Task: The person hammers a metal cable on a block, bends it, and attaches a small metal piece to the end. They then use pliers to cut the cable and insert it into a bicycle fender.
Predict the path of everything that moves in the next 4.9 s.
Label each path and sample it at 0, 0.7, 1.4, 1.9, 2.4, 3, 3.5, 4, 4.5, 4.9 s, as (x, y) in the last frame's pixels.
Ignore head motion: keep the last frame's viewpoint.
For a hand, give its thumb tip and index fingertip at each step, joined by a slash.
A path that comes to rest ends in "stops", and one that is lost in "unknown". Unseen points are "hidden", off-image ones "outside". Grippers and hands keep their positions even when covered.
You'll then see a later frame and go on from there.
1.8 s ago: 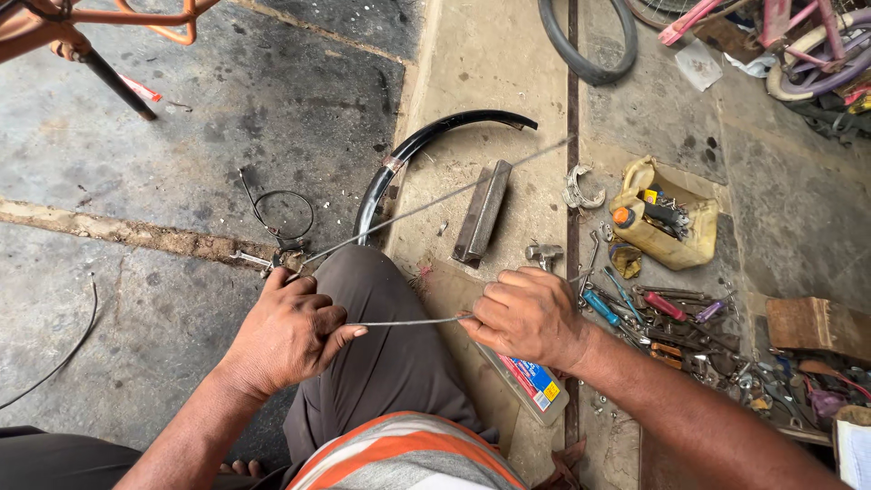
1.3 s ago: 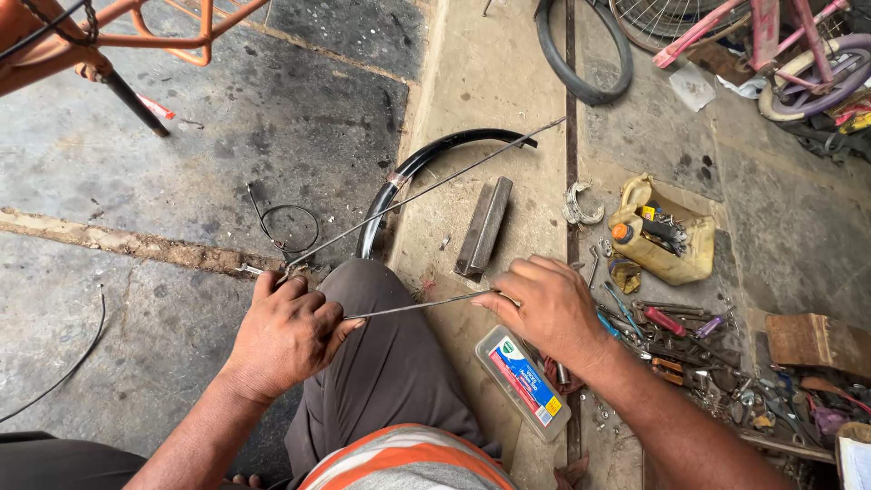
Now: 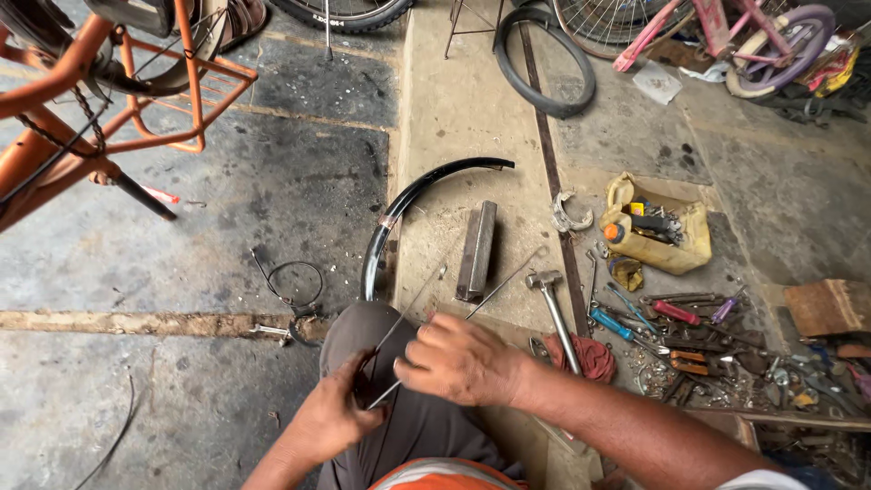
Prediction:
U-shaped metal wire stay with small clip: (385, 374) (404, 400) (358, 372) (375, 363) (392, 366) (397, 373) (385, 382) (385, 386) (383, 391) (375, 422)
left hand: (381, 412)/(370, 347) (380, 423)/(395, 365) (338, 344)/(347, 297) (348, 339)/(347, 298) (364, 352)/(374, 328) (369, 372)/(383, 322) (355, 368)/(366, 317) (359, 369)/(373, 323) (362, 375)/(385, 334) (364, 398)/(389, 370)
right hand: (417, 376)/(398, 359) (442, 361)/(441, 359) (392, 354)/(376, 352) (382, 371)/(369, 349) (391, 343)/(378, 340) (393, 345)/(388, 344) (391, 365)/(376, 351) (397, 360)/(390, 343) (396, 362)/(399, 347) (393, 387)/(387, 371)

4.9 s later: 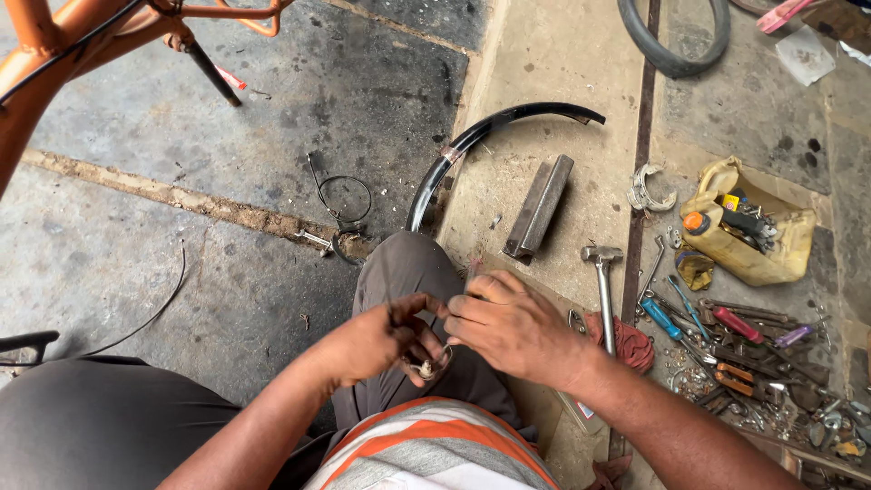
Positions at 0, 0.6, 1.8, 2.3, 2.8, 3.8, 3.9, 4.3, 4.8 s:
U-shaped metal wire stay with small clip: (426, 365) (422, 345) (438, 327) (452, 355) (451, 330) (429, 319) (427, 322) (377, 270) (414, 293)
left hand: (417, 339)/(445, 318) (411, 313)/(433, 286) (406, 303)/(413, 304) (452, 342)/(460, 319) (463, 362)/(448, 307) (423, 281)/(437, 272) (419, 278)/(438, 274) (365, 239)/(374, 218) (375, 269)/(414, 258)
right hand: (454, 337)/(450, 320) (479, 303)/(470, 282) (463, 304)/(473, 313) (465, 306)/(474, 306) (455, 323)/(458, 311) (458, 316)/(453, 304) (459, 326)/(456, 309) (454, 330)/(453, 304) (424, 308)/(420, 277)

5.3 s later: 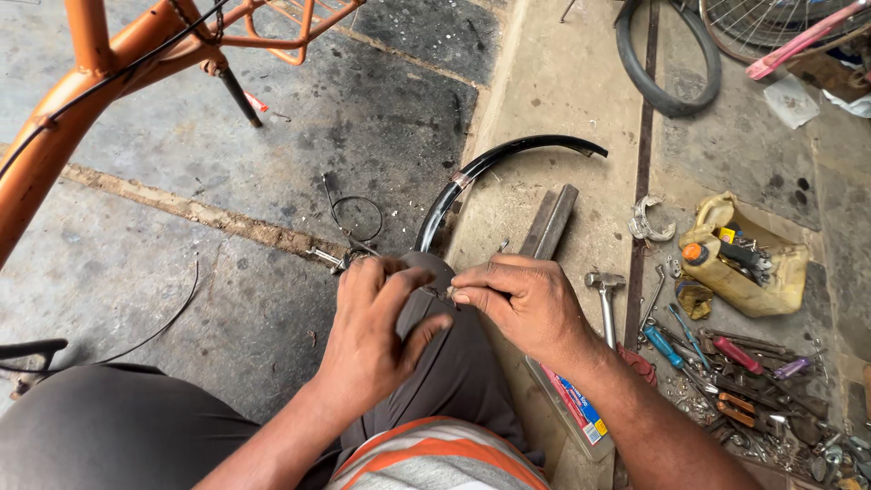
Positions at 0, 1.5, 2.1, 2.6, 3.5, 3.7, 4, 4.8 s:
U-shaped metal wire stay with small clip: (445, 293) (390, 242) (376, 236) (420, 271) (389, 234) (377, 238) (357, 261) (341, 258)
left hand: (447, 316)/(426, 270) (386, 270)/(382, 247) (371, 260)/(378, 259) (405, 287)/(404, 279) (390, 277)/(374, 222) (377, 286)/(355, 235) (335, 289)/(300, 230) (344, 272)/(333, 249)
right hand: (460, 293)/(460, 277) (407, 283)/(408, 246) (417, 253)/(419, 246) (434, 257)/(437, 246) (396, 254)/(390, 237) (388, 249)/(371, 235) (368, 266)/(353, 266) (374, 264)/(378, 248)

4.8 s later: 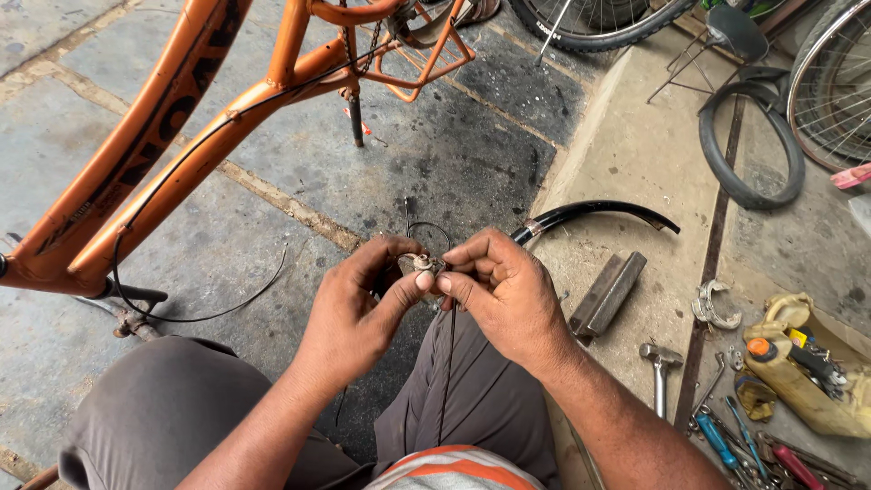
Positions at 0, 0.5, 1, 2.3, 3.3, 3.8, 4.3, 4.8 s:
U-shaped metal wire stay with small clip: (425, 265) (423, 264) (416, 267) (429, 277) (438, 265) (430, 267) (421, 289) (472, 242)
left hand: (430, 276)/(421, 256) (441, 297)/(412, 266) (415, 265)/(394, 266) (438, 305)/(437, 288) (468, 337)/(444, 328) (451, 343)/(452, 319) (466, 318)/(468, 261) (501, 376)/(478, 306)
right hand: (448, 278)/(453, 265) (446, 269)/(447, 254) (444, 261)/(439, 263) (458, 272)/(452, 275) (452, 259)/(445, 254) (460, 259)/(450, 266) (455, 293)/(453, 288) (501, 239)/(493, 247)

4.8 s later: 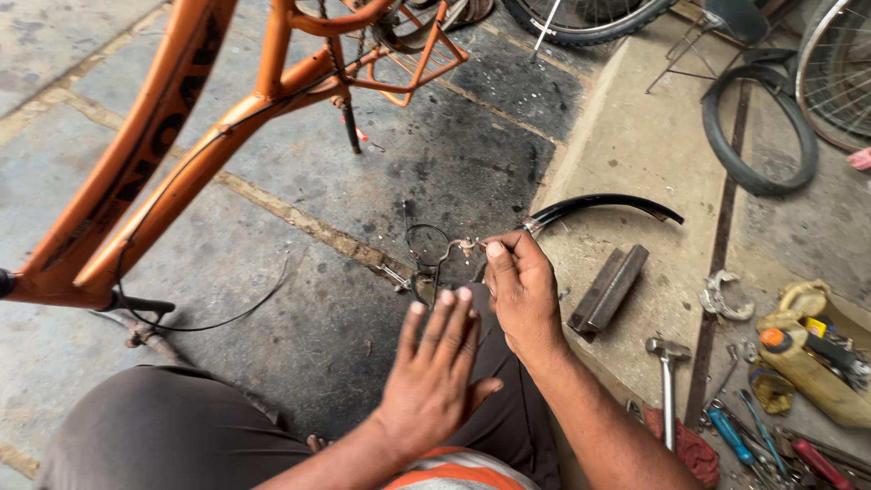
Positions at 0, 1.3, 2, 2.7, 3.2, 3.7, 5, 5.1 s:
U-shaped metal wire stay with small clip: (464, 246) (421, 276) (419, 278) (407, 291) (418, 296) (413, 307) (425, 302) (427, 304)
left hand: (498, 379)/(471, 310) (440, 362)/(430, 315) (436, 291)/(438, 293) (435, 303)/(433, 301) (437, 220)/(451, 222) (454, 239)/(456, 238) (436, 233)/(448, 214) (441, 232)/(449, 212)
right hand: (493, 242)/(486, 250) (450, 266)/(444, 276) (461, 277)/(442, 282) (451, 310)/(444, 301) (456, 324)/(454, 304) (450, 325)/(443, 279) (469, 295)/(452, 304) (469, 299)/(449, 305)

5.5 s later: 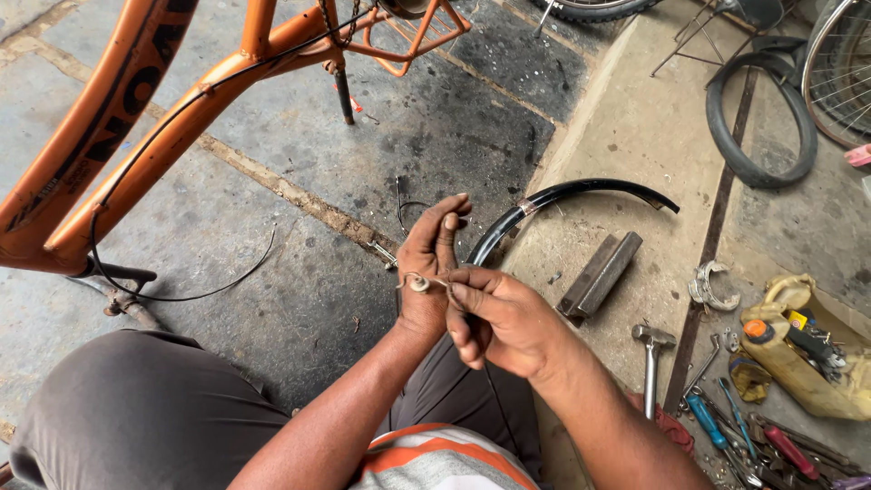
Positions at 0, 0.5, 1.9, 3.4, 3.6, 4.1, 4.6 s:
U-shaped metal wire stay with small clip: (419, 283) (428, 272) (519, 316) (564, 338) (571, 331) (577, 302) (576, 305)
steel hammer: (651, 374) (651, 374) (651, 374) (651, 374) (651, 374) (637, 382) (631, 343)
left hand: (457, 218)/(462, 198) (462, 257)/(464, 223) (531, 237)/(545, 240) (544, 349)/(521, 308) (530, 393)/(562, 294) (538, 332)/(558, 271) (522, 321)/(562, 274)
right hand: (460, 287)/(441, 286) (457, 299)/(484, 242) (627, 350)/(628, 348) (564, 347)/(551, 323) (575, 338)/(564, 324) (620, 392)/(636, 391) (614, 358)/(621, 362)

